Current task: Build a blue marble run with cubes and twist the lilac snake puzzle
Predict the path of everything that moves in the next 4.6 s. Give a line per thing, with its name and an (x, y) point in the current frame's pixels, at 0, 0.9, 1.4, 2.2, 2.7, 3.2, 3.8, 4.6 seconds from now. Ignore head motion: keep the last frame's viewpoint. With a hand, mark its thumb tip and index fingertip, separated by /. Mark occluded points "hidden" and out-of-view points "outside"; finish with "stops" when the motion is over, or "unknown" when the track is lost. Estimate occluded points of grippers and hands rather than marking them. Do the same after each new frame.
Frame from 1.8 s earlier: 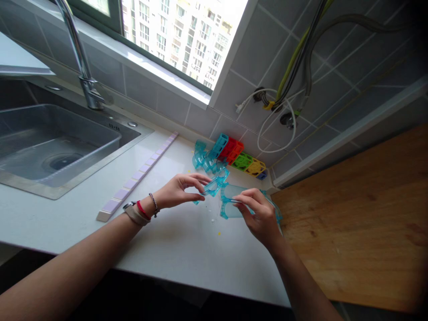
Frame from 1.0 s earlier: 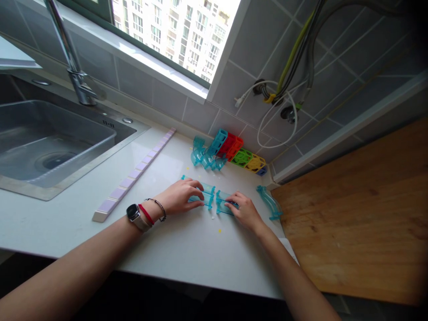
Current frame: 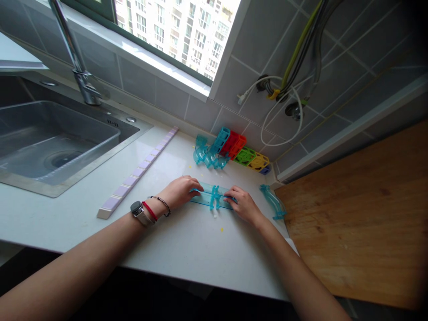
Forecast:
wavy translucent blue track: (276, 201) (276, 201) (276, 201) (275, 198) (270, 180) (207, 184) (202, 184) (202, 184)
wavy translucent blue track: (272, 202) (272, 202) (272, 202) (272, 202) (272, 202) (272, 202) (257, 195) (235, 200)
left hand: (199, 194)/(203, 194) (200, 193)/(204, 193) (200, 193)/(203, 193) (202, 180)/(202, 182) (202, 180)/(203, 182) (162, 150)/(188, 160) (164, 150)/(188, 163) (195, 173)/(197, 175)
right hand: (225, 198)/(222, 198) (224, 200)/(223, 199) (222, 200)/(222, 199) (271, 193)/(274, 194) (267, 183)/(271, 179) (213, 191)/(212, 180) (243, 186)/(244, 178) (237, 206)/(230, 195)

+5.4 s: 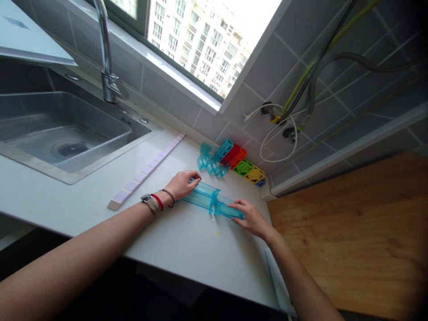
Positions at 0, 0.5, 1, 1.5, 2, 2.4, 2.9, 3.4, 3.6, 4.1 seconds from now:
curved translucent blue track: (210, 166) (210, 166) (210, 166) (210, 166) (210, 166) (210, 166) (210, 166) (212, 164) (216, 164) (229, 175)
curved translucent blue track: (217, 169) (217, 169) (217, 169) (217, 169) (217, 169) (217, 169) (217, 169) (218, 168) (222, 168) (239, 181)
left hand: (201, 180)/(202, 181) (201, 178)/(201, 180) (200, 178)/(200, 180) (200, 178)/(197, 178) (199, 175)/(195, 176) (197, 177)/(190, 172) (209, 180)/(208, 174) (213, 169)/(215, 171) (219, 170)/(218, 172) (235, 183)/(231, 177)
right hand: (233, 219)/(226, 206) (233, 220)/(232, 204) (219, 223)/(215, 223) (220, 221)/(215, 226) (213, 225)/(209, 224) (213, 226)/(208, 223) (216, 222)/(212, 223) (218, 220)/(214, 223) (218, 220)/(213, 223) (242, 219)/(240, 210)

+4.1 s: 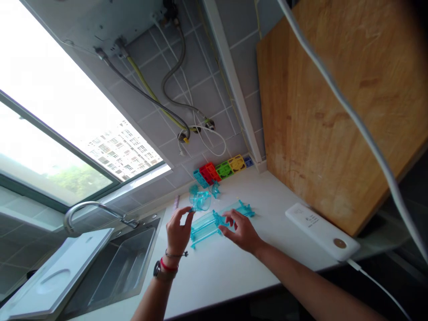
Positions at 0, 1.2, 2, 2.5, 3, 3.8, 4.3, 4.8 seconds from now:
curved translucent blue track: (197, 204) (212, 273) (219, 287) (218, 283) (218, 284) (219, 287) (217, 275) (218, 282)
curved translucent blue track: (205, 201) (233, 266) (240, 271) (243, 267) (241, 266) (242, 269) (239, 263) (239, 267)
left hand: (193, 213)/(191, 209) (207, 275)/(207, 265) (218, 283)/(223, 268) (217, 277)/(224, 269) (215, 270)/(223, 263) (215, 270)/(225, 265) (217, 272)/(222, 262) (219, 279)/(224, 266)
right hand: (220, 227)/(221, 218) (227, 277)/(220, 254) (226, 255)/(239, 281) (226, 246)/(240, 273) (224, 248)/(239, 273) (225, 249)/(239, 276) (227, 250)/(239, 267) (229, 255)/(236, 272)

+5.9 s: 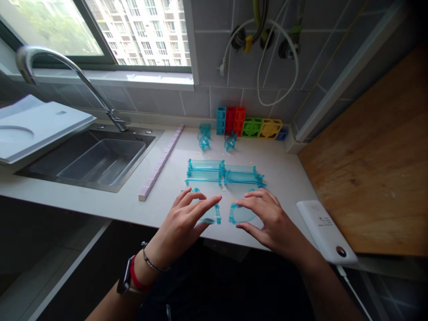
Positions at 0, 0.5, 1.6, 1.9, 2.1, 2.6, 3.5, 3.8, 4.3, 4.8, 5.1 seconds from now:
curved translucent blue track: (207, 213) (209, 214) (205, 207) (204, 210) (215, 211) (220, 215) (222, 219) (222, 218) (226, 216) stops
curved translucent blue track: (243, 212) (238, 215) (243, 215) (254, 217) (260, 215) (258, 214) (258, 215) (259, 216) (259, 216) (258, 215) (261, 211)
left hand: (207, 219)/(220, 197) (210, 223)/(223, 203) (192, 199)/(198, 194) (192, 199)/(198, 197) (203, 199)/(210, 200) (207, 202)/(214, 203) (210, 202)/(215, 205) (211, 201)/(217, 197) (212, 203)/(216, 198) (207, 200)/(216, 196) (206, 202)/(217, 199)
right hand: (241, 225)/(235, 205) (236, 224)/(231, 207) (253, 203)/(254, 202) (257, 201)/(256, 200) (262, 199)/(261, 199) (260, 199)/(260, 198) (258, 201)/(260, 198) (258, 202)/(259, 199) (258, 202)/(260, 199) (260, 201)/(260, 197) (265, 198)/(268, 195)

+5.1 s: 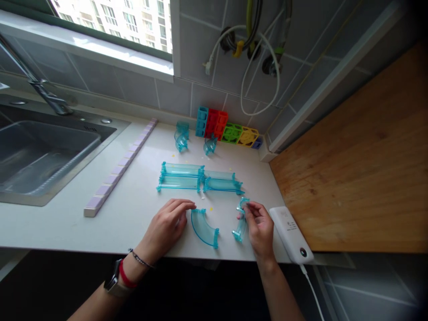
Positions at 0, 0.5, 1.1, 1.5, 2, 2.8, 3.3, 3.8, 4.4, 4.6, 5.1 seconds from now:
curved translucent blue track: (203, 228) (203, 228) (202, 224) (202, 223) (196, 214) (160, 196) (170, 182) (179, 180) (184, 165) stops
curved translucent blue track: (241, 221) (254, 221) (242, 214) (237, 212) (237, 212) (227, 201) (225, 204) (224, 202) (218, 215) (234, 190) (222, 176)
left hand: (184, 214)/(196, 210) (193, 222)/(200, 213) (190, 221)/(197, 214) (190, 222)/(197, 216) (191, 229)/(190, 225) (153, 214)/(161, 201) (172, 198)/(177, 185) (170, 189)/(174, 189) (180, 172)/(181, 160) (168, 167)/(167, 157) (166, 169)/(167, 161)
right hand: (246, 208)/(247, 204) (256, 209)/(262, 215) (244, 216)/(243, 205) (244, 212)/(244, 205) (247, 211)/(243, 207) (241, 213)/(245, 201) (232, 218)/(230, 221) (235, 212)/(233, 207) (229, 220)/(229, 218) (242, 197)/(241, 195) (231, 169)/(234, 169)

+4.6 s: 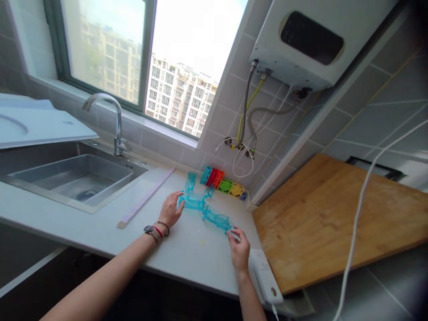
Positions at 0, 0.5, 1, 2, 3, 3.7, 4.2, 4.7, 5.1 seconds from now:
curved translucent blue track: (225, 226) (217, 216) stops
joined green and yellow cubes: (231, 188) (231, 188) (231, 188) (230, 189) (233, 192) (194, 238) stops
small dark blue cube: (243, 196) (243, 196) (243, 197) (243, 199) (249, 210) (232, 233) (215, 256) (217, 231) (207, 228)
left hand: (184, 201)/(185, 194) (182, 202)/(184, 197) (189, 213)/(193, 213) (189, 214)/(193, 216) (190, 211)/(193, 212) (199, 252)/(211, 234) (210, 264)/(221, 244) (207, 263)/(217, 244) (206, 261)/(218, 245)
right hand: (230, 232)/(230, 232) (224, 211)/(226, 212) (231, 196)/(232, 194) (237, 194)/(236, 188) (239, 193)/(241, 190) (194, 250)/(201, 232) (217, 265)/(220, 250) (217, 234)/(221, 227) (209, 235)/(210, 222)

